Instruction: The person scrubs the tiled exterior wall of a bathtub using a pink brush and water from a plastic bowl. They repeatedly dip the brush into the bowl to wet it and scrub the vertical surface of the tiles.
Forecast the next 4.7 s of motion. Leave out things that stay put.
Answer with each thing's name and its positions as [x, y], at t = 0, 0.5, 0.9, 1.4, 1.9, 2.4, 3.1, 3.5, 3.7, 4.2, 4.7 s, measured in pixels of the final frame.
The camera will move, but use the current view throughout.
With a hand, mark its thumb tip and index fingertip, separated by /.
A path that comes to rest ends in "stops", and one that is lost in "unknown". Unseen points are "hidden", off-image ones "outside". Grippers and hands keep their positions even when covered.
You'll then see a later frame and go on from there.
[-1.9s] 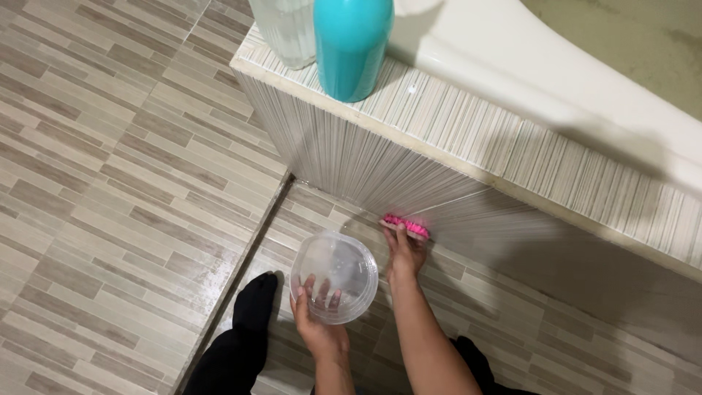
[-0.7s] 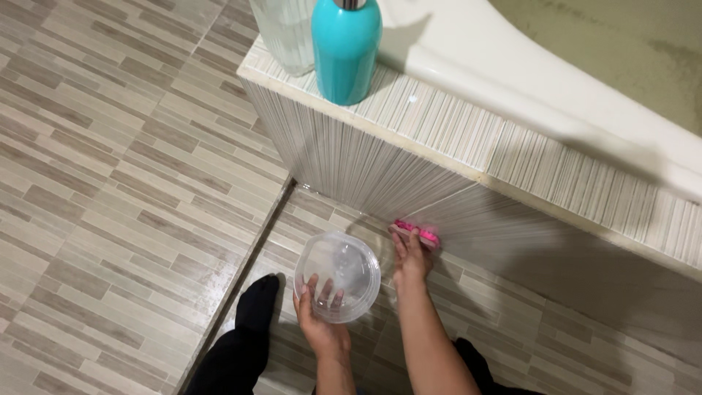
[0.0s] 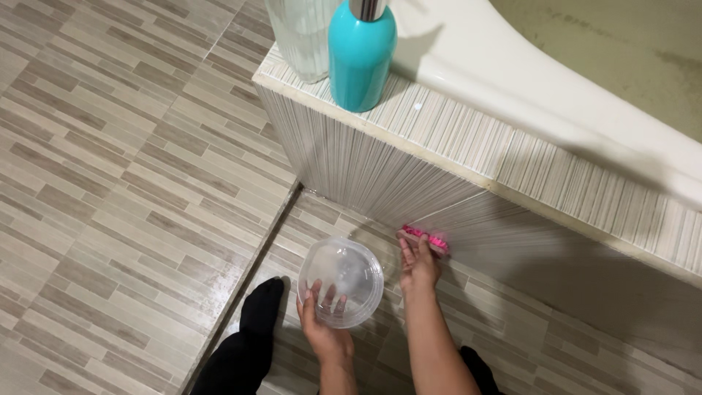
pink scrub brush: [424, 240] [414, 239] [414, 237] [417, 233] [447, 231] [536, 316] [558, 382] outside outside outside outside
clear plastic bowl: [341, 282] [340, 284] [343, 282] [347, 284] [374, 290] [468, 309] [584, 370] [582, 386] [581, 375] [613, 370] [580, 333]
left hand: [307, 294]/[303, 281] [305, 297]/[301, 284] [310, 293]/[305, 282] [313, 295]/[310, 281] [340, 306]/[332, 288] [441, 314]/[426, 291] [554, 350]/[540, 328] [565, 366]/[550, 345] [566, 358]/[542, 331] [611, 344]/[583, 323] [575, 302]/[551, 286]
right hand: [424, 236]/[420, 234] [414, 237]/[410, 235] [413, 234]/[406, 233] [419, 230]/[406, 228] [453, 231]/[438, 229] [530, 328]/[557, 289] outside outside outside outside outside

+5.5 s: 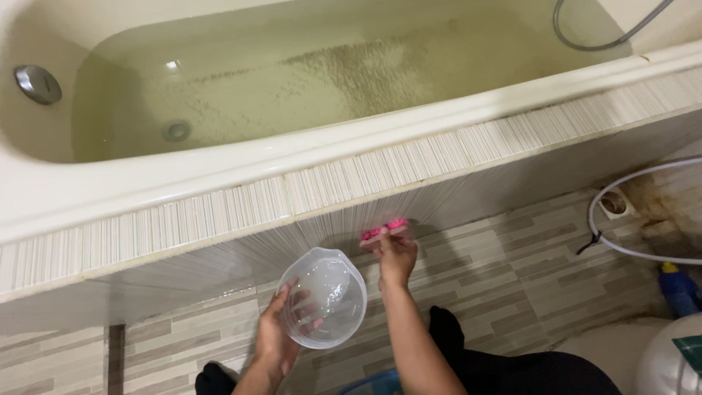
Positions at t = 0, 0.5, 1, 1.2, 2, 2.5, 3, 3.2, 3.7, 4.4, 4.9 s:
pink scrub brush: [384, 233] [397, 228] [402, 218] [377, 226] [409, 227] [429, 209] [430, 209] [424, 217] [440, 218] [444, 207] [450, 204]
clear plastic bowl: [322, 297] [308, 308] [293, 311] [292, 315] [299, 319] [314, 318] [330, 313] [329, 311] [336, 313] stops
left hand: [282, 287]/[297, 279] [268, 301]/[283, 290] [250, 309]/[266, 297] [250, 311]/[267, 299] [258, 311]/[274, 300] [277, 304]/[294, 295] [296, 297]/[311, 290] [293, 298]/[309, 289] [299, 298]/[317, 289] stops
right hand: [383, 228]/[386, 231] [394, 229]/[410, 233] [385, 225]/[412, 220] [361, 236]/[385, 233] [408, 227]/[415, 226] [424, 208]/[437, 199] [424, 209]/[435, 195] [423, 213]/[431, 202] [434, 213]/[435, 208] [430, 208]/[438, 201] [433, 208]/[451, 198]

